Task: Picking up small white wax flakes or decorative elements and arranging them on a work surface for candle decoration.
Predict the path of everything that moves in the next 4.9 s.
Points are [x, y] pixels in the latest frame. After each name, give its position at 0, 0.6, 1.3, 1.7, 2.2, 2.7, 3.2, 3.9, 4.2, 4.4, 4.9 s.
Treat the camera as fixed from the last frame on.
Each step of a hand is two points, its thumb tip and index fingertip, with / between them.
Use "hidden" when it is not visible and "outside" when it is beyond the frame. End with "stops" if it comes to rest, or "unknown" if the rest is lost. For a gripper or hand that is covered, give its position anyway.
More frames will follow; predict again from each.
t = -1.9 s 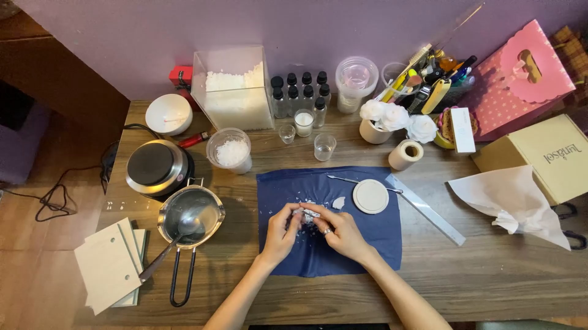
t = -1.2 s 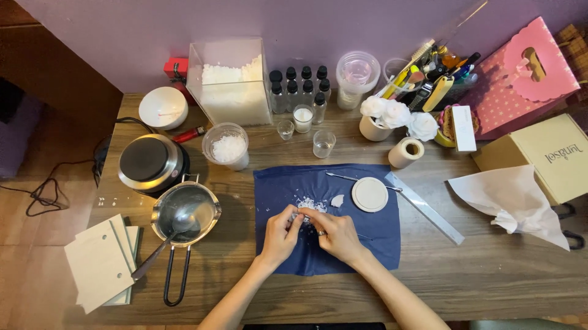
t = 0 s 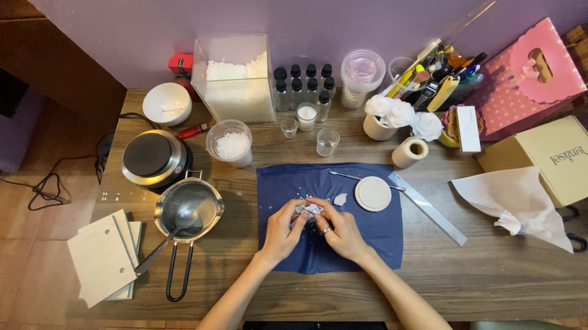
small white wax piece: [306, 210] [306, 212] [300, 217] [298, 215] [298, 215] [300, 213] [293, 209] [306, 213] stops
thin metal carving tool: [322, 216] [322, 217] [333, 227] [335, 225] [342, 226] [343, 224] [328, 214] [323, 217] [322, 217] [322, 217] hidden
left hand: [307, 210]/[308, 205] [309, 212]/[308, 211] [304, 213]/[306, 219] [303, 211]/[306, 218] [304, 210]/[307, 217] [305, 213]/[311, 211] [299, 211]/[298, 202] [301, 213]/[303, 212] [301, 213]/[304, 212] [302, 212]/[307, 211] [306, 218]/[310, 198]

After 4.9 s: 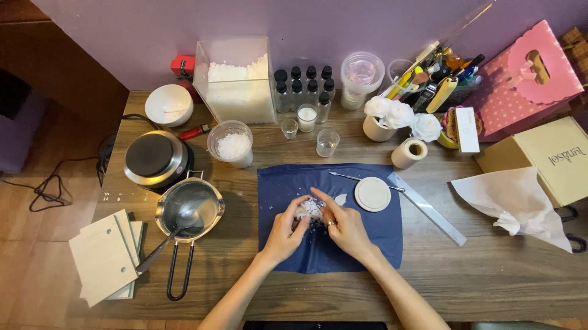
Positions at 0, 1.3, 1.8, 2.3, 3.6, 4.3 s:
thin metal carving tool: hidden [337, 218] [323, 215] stops
left hand: [306, 218]/[310, 198] [302, 204]/[304, 200] [308, 211]/[307, 202] [305, 207]/[310, 206] [303, 208]/[306, 197] [308, 214]/[308, 202]
right hand: [324, 211]/[313, 192] [318, 209]/[310, 202] stops

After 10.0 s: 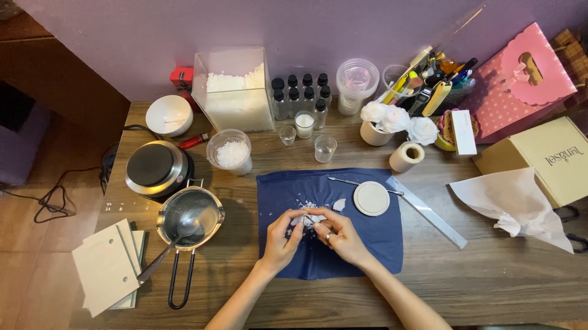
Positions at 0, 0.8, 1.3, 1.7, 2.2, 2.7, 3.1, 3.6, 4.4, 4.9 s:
left hand: [301, 221]/[306, 213] [295, 216]/[307, 215] [297, 217]/[310, 211] [296, 215]/[301, 210] [301, 217]/[305, 212] [292, 208]/[304, 213] [295, 213]/[300, 212] [303, 218]/[299, 212] stops
right hand: [316, 224]/[306, 215] [317, 224]/[305, 214] [320, 220]/[307, 212] [316, 221]/[305, 204] [314, 223]/[305, 210] [324, 214]/[314, 203] [313, 223]/[304, 207] stops

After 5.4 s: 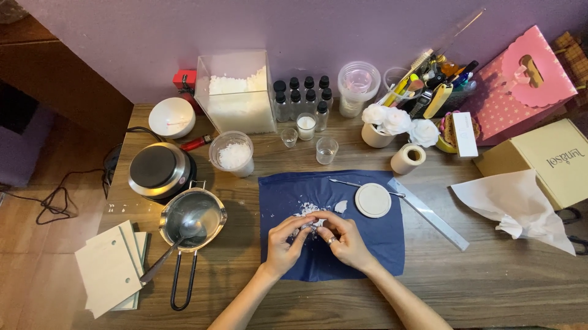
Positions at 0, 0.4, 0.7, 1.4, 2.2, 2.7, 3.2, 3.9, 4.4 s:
small white wax piece: [312, 225] [313, 224] [313, 224] [309, 218] [311, 221] [312, 223] [313, 225] [300, 214] [297, 215]
left hand: [311, 226]/[316, 218] [311, 227]/[315, 220] [311, 227]/[315, 218] [307, 219]/[309, 217] [309, 222]/[314, 218] [310, 224]/[315, 226] [311, 231]/[316, 226] [293, 210]/[305, 206] [291, 210]/[303, 211]
right hand: [316, 226]/[307, 217] [319, 227]/[309, 216] [320, 226]/[310, 217] [318, 220]/[308, 211] [319, 227]/[307, 214] [319, 226]/[307, 217] [319, 226]/[309, 220] [323, 217]/[310, 207] [324, 217]/[314, 212]

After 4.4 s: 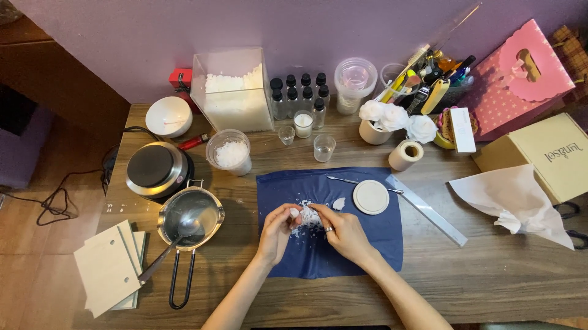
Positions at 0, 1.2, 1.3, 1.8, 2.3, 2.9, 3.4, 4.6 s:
thin metal carving tool: [325, 219] [323, 218] [325, 218] [328, 219] [343, 226] [332, 231] stops
left hand: [289, 208]/[301, 209] [298, 211]/[303, 202] [298, 210]/[304, 205] [304, 213]/[308, 207] [303, 214]/[310, 216] [303, 216]/[307, 214] [301, 215]/[306, 211] [301, 220]/[307, 217]
right hand: [322, 215]/[313, 210] [320, 217]/[311, 206] [319, 218]/[314, 210] [317, 217]/[313, 211] [323, 220]/[314, 219] [314, 223]/[311, 222] [318, 221]/[312, 229] [310, 225]/[305, 231]

